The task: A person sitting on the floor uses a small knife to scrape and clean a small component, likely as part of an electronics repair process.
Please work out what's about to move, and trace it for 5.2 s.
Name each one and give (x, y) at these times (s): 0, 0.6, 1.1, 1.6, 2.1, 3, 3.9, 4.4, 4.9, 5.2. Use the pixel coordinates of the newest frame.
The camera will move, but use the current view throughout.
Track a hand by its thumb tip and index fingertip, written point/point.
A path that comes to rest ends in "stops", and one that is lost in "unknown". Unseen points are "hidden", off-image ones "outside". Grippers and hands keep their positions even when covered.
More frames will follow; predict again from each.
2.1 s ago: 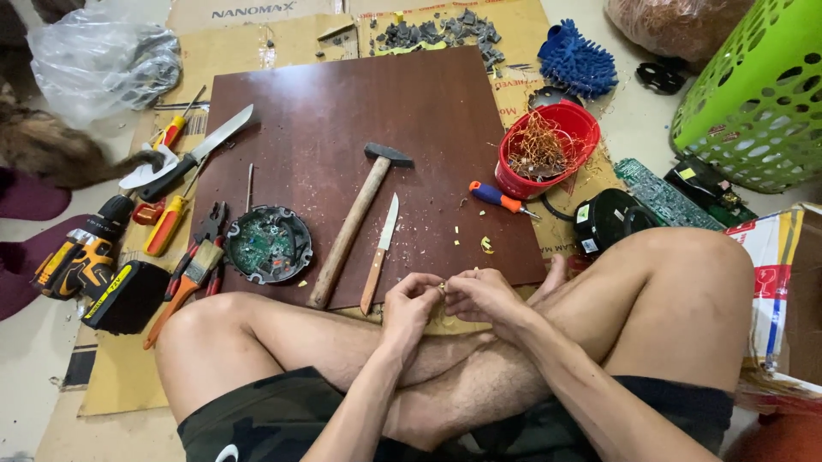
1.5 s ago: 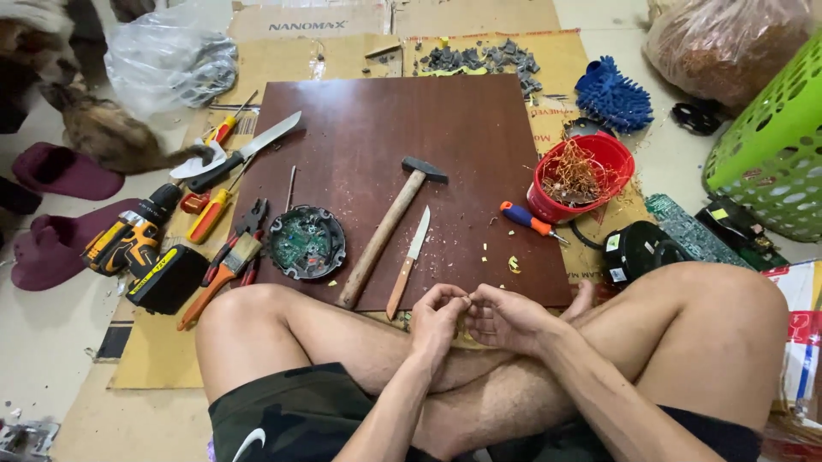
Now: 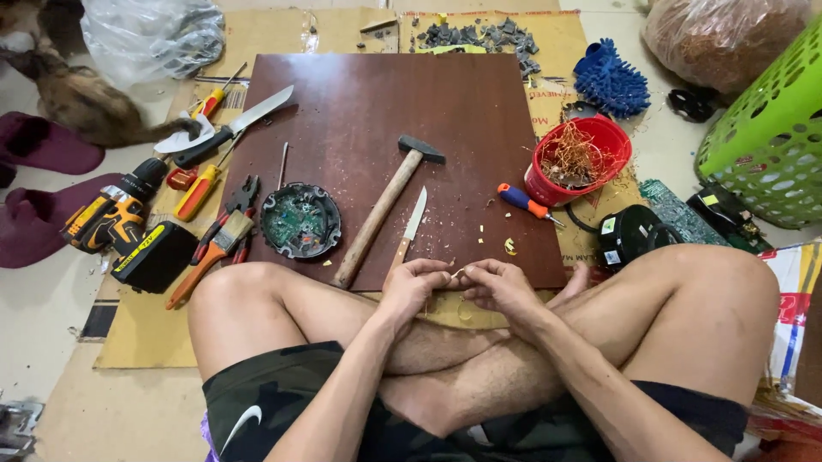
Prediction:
small copper-wound ring coil: (455, 277) (450, 285) (458, 290) (459, 286) (458, 277) (449, 276) (455, 278) (457, 280) (452, 275) (429, 259)
left hand: (453, 280)/(451, 268) (453, 292)/(450, 283) (455, 295)/(456, 290) (455, 293)/(456, 290) (453, 274)/(455, 273) (451, 276)/(446, 275) (456, 277)/(454, 278) (457, 278)/(454, 279) (453, 276)/(451, 277) (435, 260)/(435, 262)
right hand: (467, 270)/(464, 271) (463, 279)/(462, 284) (462, 281)/(462, 290) (461, 281)/(462, 292) (464, 275)/(463, 284) (456, 285)/(453, 287) (456, 288)/(459, 285) (457, 290)/(458, 286) (458, 281)/(457, 280) (466, 275)/(464, 274)

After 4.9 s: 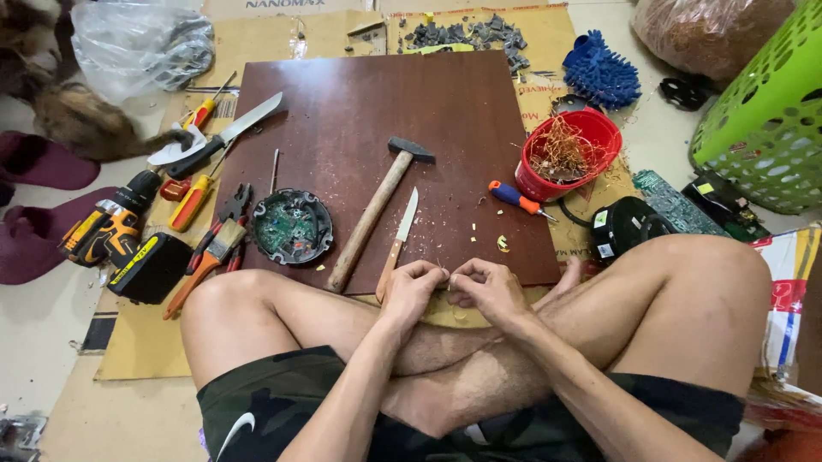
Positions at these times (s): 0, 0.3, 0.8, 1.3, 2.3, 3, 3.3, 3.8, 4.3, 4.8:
small copper-wound ring coil: (447, 276) (424, 260) (435, 270) (419, 264) (426, 275) (432, 270) (428, 271) (437, 272) (418, 260) (428, 264)
thin copper wire strand: (450, 287) (456, 273) (442, 270) (511, 196) hidden hidden hidden hidden hidden hidden
thin copper wire strand: hidden hidden hidden hidden hidden (442, 263) (440, 270) (462, 261) (439, 275) (442, 275)
left hand: (448, 277)/(447, 277) (429, 261)/(430, 263) (441, 271)/(438, 272) (419, 254)/(425, 263) (418, 272)/(437, 267) (427, 260)/(429, 266) (426, 262)/(425, 266) (427, 268)/(438, 266) (406, 251)/(423, 257) (420, 257)/(434, 268)
right hand: (453, 282)/(451, 281) (461, 276)/(459, 274) (448, 280)/(444, 271) (500, 212)/(499, 221) (442, 285)/(441, 281) (445, 275)/(443, 281) (454, 272)/(448, 277) (480, 253)/(478, 265) (456, 289)/(458, 296) (440, 269)/(448, 251)

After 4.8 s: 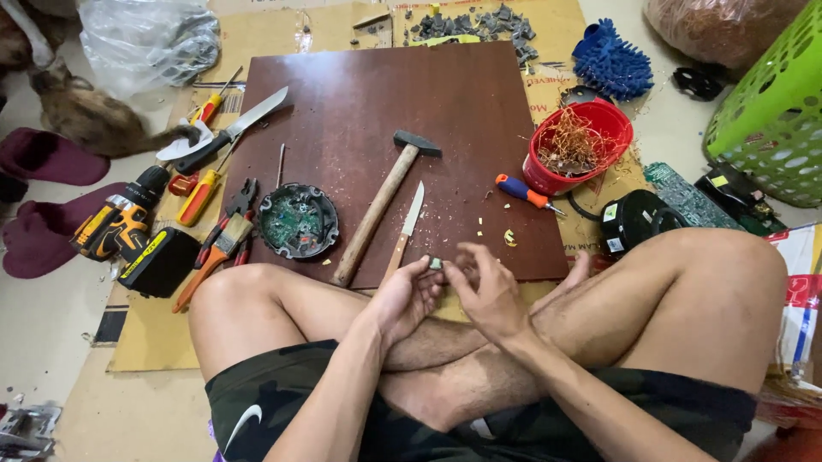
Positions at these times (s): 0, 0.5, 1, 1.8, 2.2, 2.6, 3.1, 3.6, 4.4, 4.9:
small copper-wound ring coil: (435, 263) (450, 274) (445, 273) (441, 271) (441, 269) (458, 285) (432, 259) (456, 279) (447, 282) (414, 264)
thin copper wire strand: (449, 274) (453, 274) (457, 275) (451, 273) (450, 283) (472, 267) (463, 262) (462, 271) (460, 286) (451, 276)
left hand: (427, 256)/(441, 268) (446, 272)/(449, 271) (439, 269)/(450, 272) (439, 261)/(438, 272) (445, 260)/(438, 274) (468, 294)/(464, 286) (427, 260)/(432, 256) (459, 276)/(443, 275) (445, 280)/(449, 273) (411, 256)/(412, 257)
right hand: (447, 269)/(456, 250) (450, 285)/(453, 280) (449, 286)/(450, 283) (457, 283)/(456, 282) (456, 285)/(455, 283) (482, 260)/(483, 258) (488, 263)/(488, 266) (469, 267)/(479, 230) (463, 275)/(463, 275) (468, 281)/(463, 283)

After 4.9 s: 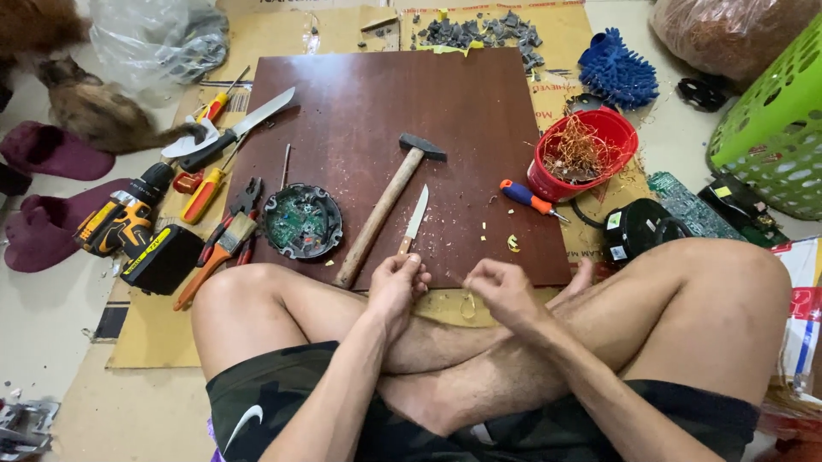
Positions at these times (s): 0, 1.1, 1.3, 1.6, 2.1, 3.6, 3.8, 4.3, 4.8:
small copper-wound ring coil: (417, 266) (443, 272) (442, 269) (442, 270) (448, 275) (452, 273) (454, 276) (442, 274) (434, 270)
thin copper wire strand: (455, 278) (575, 169) hidden hidden hidden hidden hidden hidden hidden
left hand: (415, 258)/(416, 258) (439, 270)/(440, 267) (435, 267)/(438, 267) (431, 269)/(440, 266) (438, 272)/(446, 272) (453, 276)/(448, 266) (455, 280)/(448, 272) (443, 257)/(440, 266) (431, 252)/(429, 265)
right hand: (472, 284)/(467, 286) (580, 171)/(577, 166) (540, 188)/(533, 185) (457, 279)/(457, 278) (459, 279)/(459, 277) (457, 282)/(460, 278) (458, 282)/(462, 283) (463, 279)/(467, 283) (464, 279)/(464, 289)

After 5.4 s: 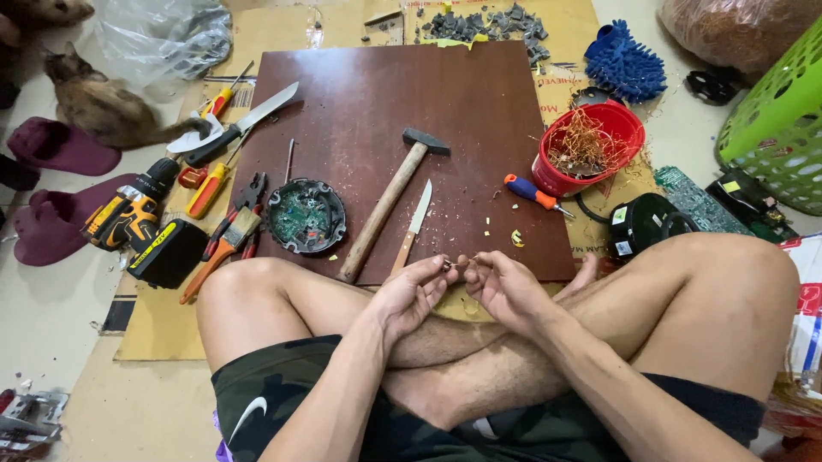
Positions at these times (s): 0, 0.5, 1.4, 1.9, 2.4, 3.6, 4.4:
left hand: (443, 260)/(445, 257) (440, 259)/(443, 255) (442, 257)/(439, 267) (451, 265)/(447, 263) (454, 267)/(450, 262) (457, 270)/(455, 265) (426, 255)/(442, 256)
right hand: (480, 255)/(478, 259) (472, 257)/(471, 259) (471, 261)/(473, 260) (463, 272)/(458, 269) (466, 272)/(462, 269) (467, 274)/(462, 275) (491, 254)/(493, 254)

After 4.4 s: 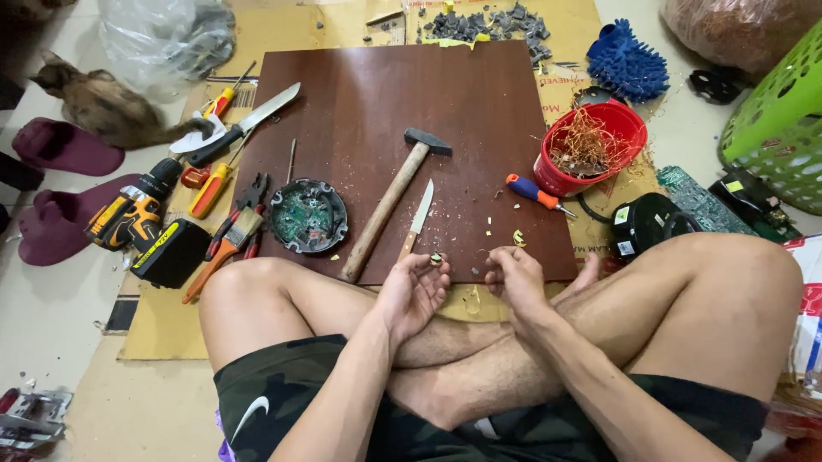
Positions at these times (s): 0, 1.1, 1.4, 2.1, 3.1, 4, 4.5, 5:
small copper-wound ring coil: (435, 259) (451, 268) (452, 272) (457, 275) (470, 266) (455, 269) (460, 271) (464, 271)
left hand: (426, 257)/(442, 257) (443, 270)/(454, 266) (441, 275)/(451, 263) (455, 280)/(460, 266) (469, 259)/(467, 271) (447, 270)/(457, 263) (455, 271)/(461, 263) (460, 268)/(452, 263)
right hand: (492, 255)/(493, 255) (461, 277)/(460, 269) (464, 280)/(464, 274) (465, 281)/(471, 284) (474, 269)/(477, 273) (465, 271)/(463, 265) (469, 274)/(468, 280) (471, 268)/(463, 268)

